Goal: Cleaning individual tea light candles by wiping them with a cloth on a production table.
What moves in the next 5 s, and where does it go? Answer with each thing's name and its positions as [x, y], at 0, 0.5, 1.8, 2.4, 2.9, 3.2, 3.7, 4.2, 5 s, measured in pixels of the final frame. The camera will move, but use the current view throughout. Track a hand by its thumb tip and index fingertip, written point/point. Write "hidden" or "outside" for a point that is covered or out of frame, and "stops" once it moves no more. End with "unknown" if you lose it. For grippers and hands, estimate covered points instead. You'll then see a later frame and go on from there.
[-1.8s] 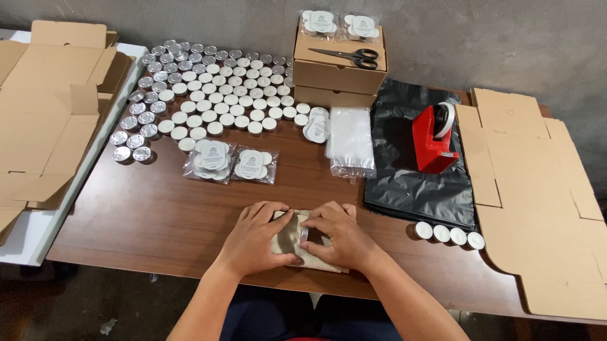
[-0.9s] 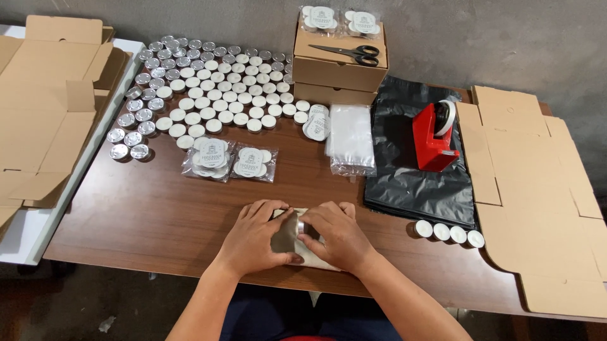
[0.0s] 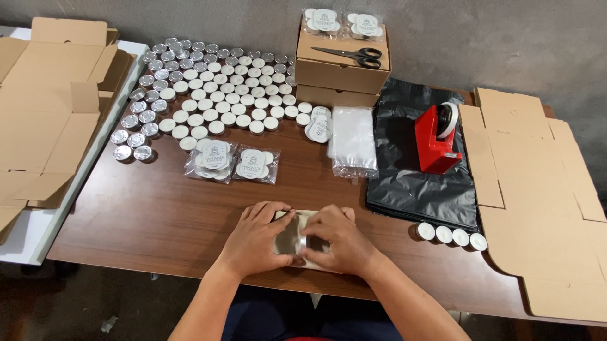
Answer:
white tea light candle in metal cup: [303, 243] [304, 246] [306, 242] [306, 238] [307, 246] [311, 226] [311, 226] [306, 236] [308, 229]
right hand: [299, 252]/[306, 238] [299, 257]/[303, 241] [300, 250]/[304, 239] [301, 247]/[305, 233] [301, 257]/[305, 242] [306, 227]/[308, 219] [305, 227]/[306, 221] [303, 243]/[303, 232] [305, 229]/[306, 224]

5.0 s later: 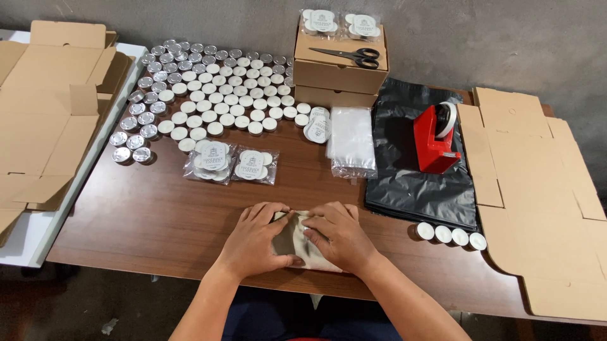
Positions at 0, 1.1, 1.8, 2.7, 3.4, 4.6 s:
white tea light candle in metal cup: [307, 229] [301, 239] [468, 262] [475, 262] stops
white tea light candle in metal cup: [255, 128] [255, 128] [255, 128] [255, 128] [250, 130] [303, 239]
left hand: [297, 263]/[293, 216] [297, 263]/[293, 216] [298, 263]/[292, 216] [305, 262]/[302, 217] [255, 138]/[253, 134] [305, 261]/[291, 213]
right hand: [305, 230]/[306, 224] [293, 249]/[303, 231] [453, 259]/[466, 253] [388, 268]/[393, 262] [369, 262]/[372, 250] [306, 252]/[298, 229]

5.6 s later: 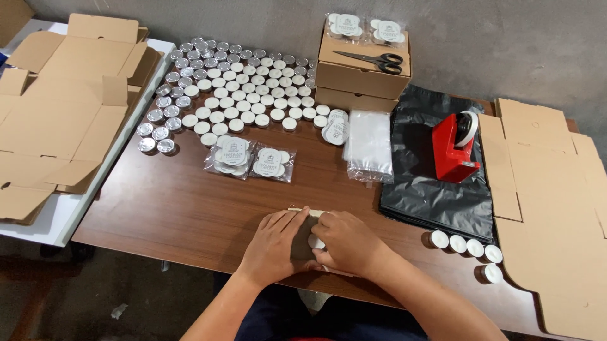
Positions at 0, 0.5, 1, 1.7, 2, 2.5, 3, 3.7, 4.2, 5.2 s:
white tea light candle in metal cup: [317, 241] [319, 243] [360, 248] [316, 247] [318, 235] [318, 236] [318, 235] [322, 233] [322, 231] [319, 245]
right hand: [315, 252]/[322, 239] [322, 257]/[320, 244] [369, 253]/[360, 255] [316, 258]/[316, 239] [319, 242]/[317, 230] [321, 239]/[317, 229] [318, 244]/[314, 224] [322, 234]/[320, 229] [320, 238]/[320, 223] [312, 259]/[314, 237]

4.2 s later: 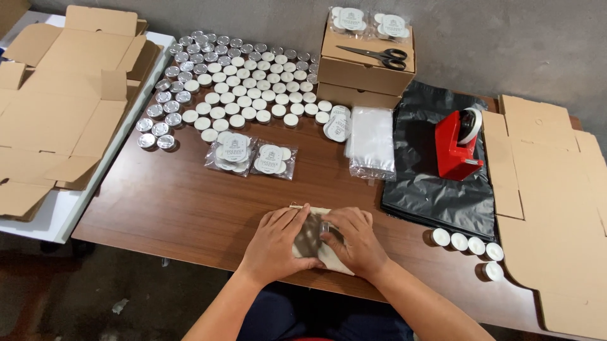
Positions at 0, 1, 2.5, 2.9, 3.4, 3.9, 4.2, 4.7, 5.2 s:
white tea light candle in metal cup: [324, 228] [320, 245] [319, 239] [324, 230] [321, 230] [320, 237] [322, 230] stops
right hand: [322, 235]/[322, 220] [313, 256]/[316, 234] [315, 254]/[316, 229] [320, 234]/[319, 222] [319, 235]/[318, 225] [315, 248]/[313, 226] [316, 238]/[319, 220] [319, 233]/[320, 221] [322, 229]/[319, 222]

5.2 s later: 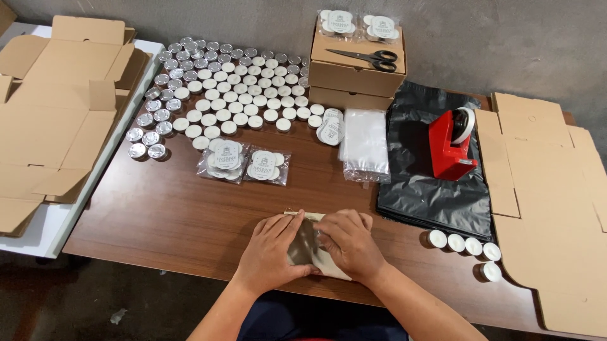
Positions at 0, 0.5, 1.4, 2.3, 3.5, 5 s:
white tea light candle in metal cup: [320, 235] [316, 243] [317, 250] [326, 242] [323, 239] [320, 239]
left hand: [319, 274]/[301, 213] [316, 270]/[301, 214] [319, 271]/[301, 214] [319, 274]/[301, 213] [320, 266]/[309, 231] [320, 268]/[308, 232]
right hand: [318, 235]/[315, 229] [312, 253]/[313, 234] [310, 258]/[312, 245] [324, 256]/[321, 236] [319, 252]/[320, 231] [317, 249]/[320, 231]

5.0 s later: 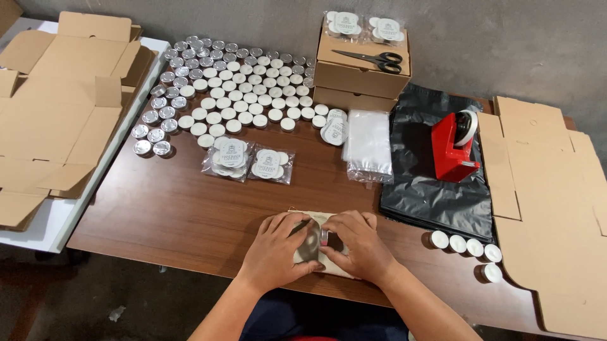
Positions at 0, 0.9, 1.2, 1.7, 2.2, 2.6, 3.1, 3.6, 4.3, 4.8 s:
white tea light candle in metal cup: [323, 238] [324, 238] [326, 237] [322, 235] [325, 233] [323, 239] [324, 245] [322, 249] [320, 253] [327, 236]
right hand: [320, 247]/[323, 230] [321, 246]/[319, 233] [319, 248]/[321, 228] [317, 250]/[320, 226] [319, 247]/[319, 224] [322, 246]/[318, 231] [318, 258]/[321, 236] [320, 255]/[320, 241] [315, 259]/[319, 246] [322, 244]/[323, 225]

